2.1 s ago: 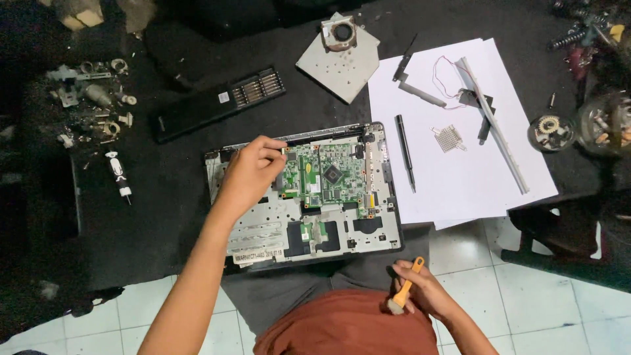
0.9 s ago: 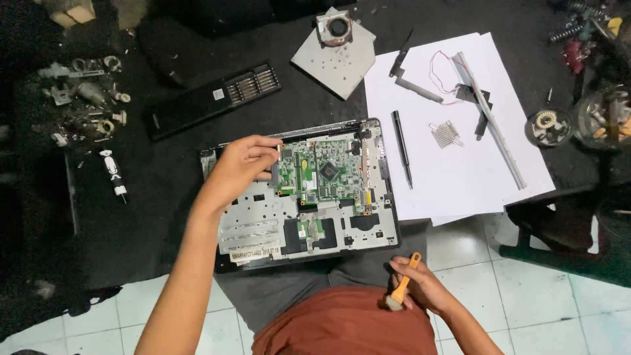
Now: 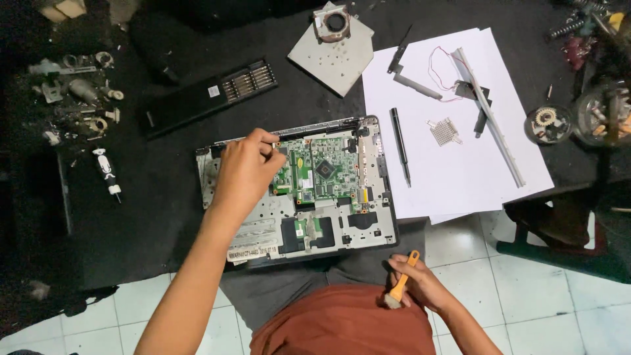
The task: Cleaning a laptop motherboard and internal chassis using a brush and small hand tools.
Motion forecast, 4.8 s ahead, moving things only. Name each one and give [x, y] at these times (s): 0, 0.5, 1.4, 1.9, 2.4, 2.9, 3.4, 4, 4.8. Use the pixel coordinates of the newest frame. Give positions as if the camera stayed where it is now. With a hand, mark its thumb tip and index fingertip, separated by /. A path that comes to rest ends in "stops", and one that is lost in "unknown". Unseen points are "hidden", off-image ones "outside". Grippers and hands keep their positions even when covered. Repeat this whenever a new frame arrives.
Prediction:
orange-handled brush: [402, 280] [395, 287] [286, 183] [316, 229] [386, 274] [401, 288] [405, 282] [381, 276] [391, 286]
green laptop motherboard with black backing: [317, 171] [316, 168] [316, 168] [316, 168] [316, 170] [317, 172] [315, 171] [323, 152] [363, 64]
left hand: [278, 154]/[277, 145] [271, 163]/[272, 139] [258, 170]/[249, 142] [258, 164]/[252, 144] [272, 150]/[260, 140] [277, 153]/[249, 153] [275, 209]/[290, 160] [270, 160]/[287, 150] [346, 27]/[316, 46]
right hand: [388, 262]/[398, 283] [392, 275]/[398, 287] [283, 175]/[282, 189] [314, 217]/[316, 239] [388, 260]/[387, 278] [405, 273]/[407, 291] [409, 272]/[405, 286] [383, 266]/[384, 283] [393, 277]/[391, 292]

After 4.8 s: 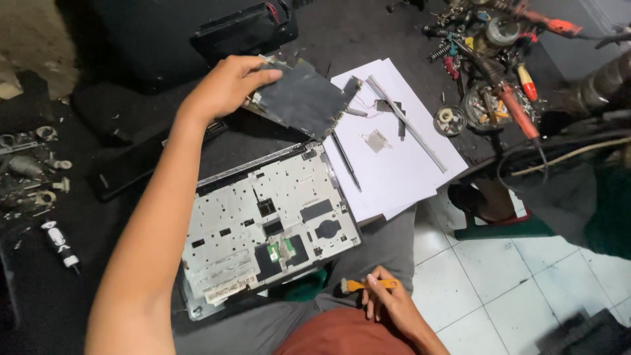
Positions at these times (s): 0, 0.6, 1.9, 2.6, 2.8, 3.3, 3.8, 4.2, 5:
orange-handled brush: [369, 285] [366, 279] [333, 186] hidden hidden hidden hidden [151, 191] [203, 267]
green laptop motherboard with black backing: [299, 98] [321, 96] [324, 103] stops
left hand: [278, 72]/[257, 89] [318, 51]/[310, 59] [247, 252]/[224, 214] [236, 247]/[224, 217] [231, 247]/[222, 217] [194, 324]/[190, 339] [178, 335]/[156, 338] [159, 339]/[172, 341] [76, 350]/[93, 330]
right hand: [368, 276]/[370, 290] [366, 266]/[366, 283] [333, 190]/[334, 191] [291, 273]/[284, 271] [286, 206]/[287, 207] [224, 298]/[222, 295] [186, 215]/[173, 230] [158, 201]/[166, 216] [183, 260]/[174, 282]

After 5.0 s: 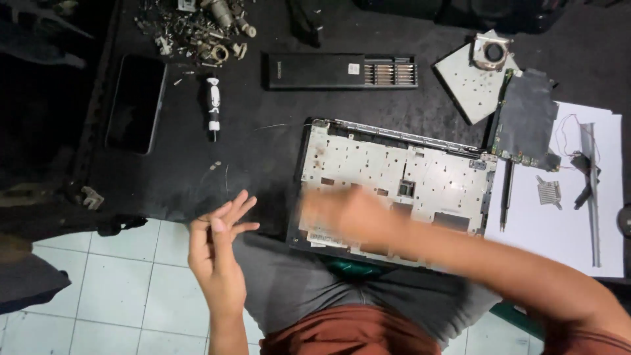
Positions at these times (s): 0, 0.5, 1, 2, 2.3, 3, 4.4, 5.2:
orange-handled brush: [344, 210] [350, 271] hidden hidden hidden [473, 286] [420, 186] [320, 156]
left hand: [219, 222]/[233, 211] [325, 177]/[315, 144] [349, 179]/[343, 148] [350, 180]/[349, 150] [351, 181]/[357, 148] [358, 189]/[358, 151] [357, 188]/[356, 153] [287, 179]/[272, 144]
right hand: [326, 194]/[311, 210] [348, 272]/[348, 269] [402, 223]/[405, 224] [474, 206]/[474, 208] [489, 195]/[478, 192] [452, 290]/[435, 286] [400, 202]/[401, 207] [311, 164]/[315, 161]

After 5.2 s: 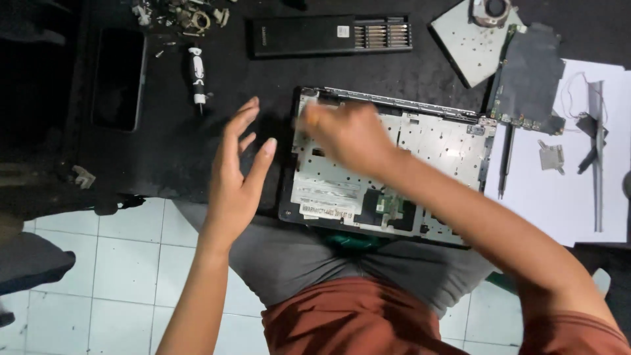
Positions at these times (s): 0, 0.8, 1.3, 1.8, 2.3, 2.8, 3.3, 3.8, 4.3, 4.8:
orange-handled brush: [308, 120] [519, 154] [575, 179] [551, 167] [563, 180] stops
slim black precision screwdriver: [506, 161] [506, 161] [506, 161] [506, 161] [551, 182] [585, 110] [577, 113] [577, 112] [553, 115] [557, 118]
left hand: [274, 146]/[258, 109] [363, 161]/[358, 125] [270, 158]/[273, 147] [206, 175]/[208, 144] [380, 159]/[383, 118] [386, 163]/[392, 119] stops
right hand: [302, 132]/[306, 129] [523, 153]/[547, 173] [569, 168]/[583, 196] [502, 153]/[533, 166] [554, 179]/[546, 196] [555, 118]/outside [551, 119]/outside [549, 116]/[629, 106] [528, 123]/[588, 109] [527, 120]/[601, 115]

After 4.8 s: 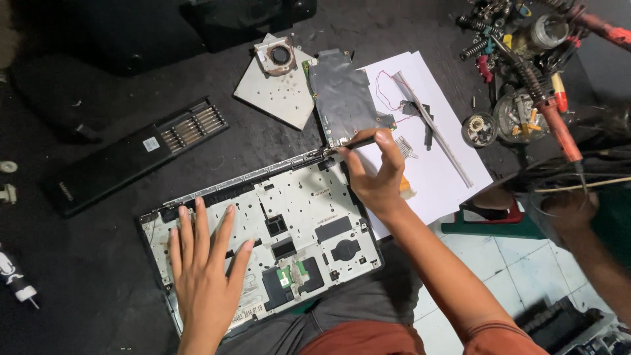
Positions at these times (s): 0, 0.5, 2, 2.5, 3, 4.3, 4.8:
slim black precision screwdriver: [359, 143] [360, 142] [372, 135] [366, 136] [384, 136] [394, 129] [392, 129]
left hand: [251, 246]/[232, 206] [250, 246]/[232, 206] [253, 246]/[234, 205] [249, 240]/[244, 206] [331, 166]/[332, 152] [336, 143]/[327, 146] [344, 149]/[330, 147]
right hand: [345, 147]/[377, 138] [351, 151]/[378, 137] [363, 144]/[398, 119] [350, 148]/[390, 120] [365, 142]/[423, 117] [380, 134]/[439, 105] [383, 131]/[440, 103]

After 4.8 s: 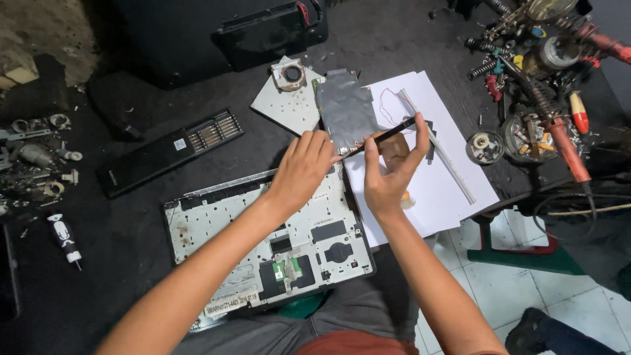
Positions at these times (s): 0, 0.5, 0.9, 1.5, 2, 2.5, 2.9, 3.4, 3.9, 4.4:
slim black precision screwdriver: [380, 138] [385, 135] [385, 135] [348, 148] [273, 157] [199, 165] [141, 172] [146, 184] [144, 187] [136, 215]
left hand: [340, 156]/[328, 154] [265, 91]/[256, 97] [274, 100]/[266, 98] [249, 165]/[252, 165] [260, 240]/[268, 222] [221, 254]/[212, 229] [224, 259]/[209, 229] [225, 257]/[215, 231] stops
right hand: [374, 140]/[423, 116] [375, 138]/[426, 114] [373, 138]/[424, 114] [355, 170]/[312, 158] [258, 299]/[274, 304] [194, 235]/[191, 191] [141, 188]/[133, 134] [146, 198]/[131, 157] [146, 202]/[126, 164] [147, 216]/[109, 209]

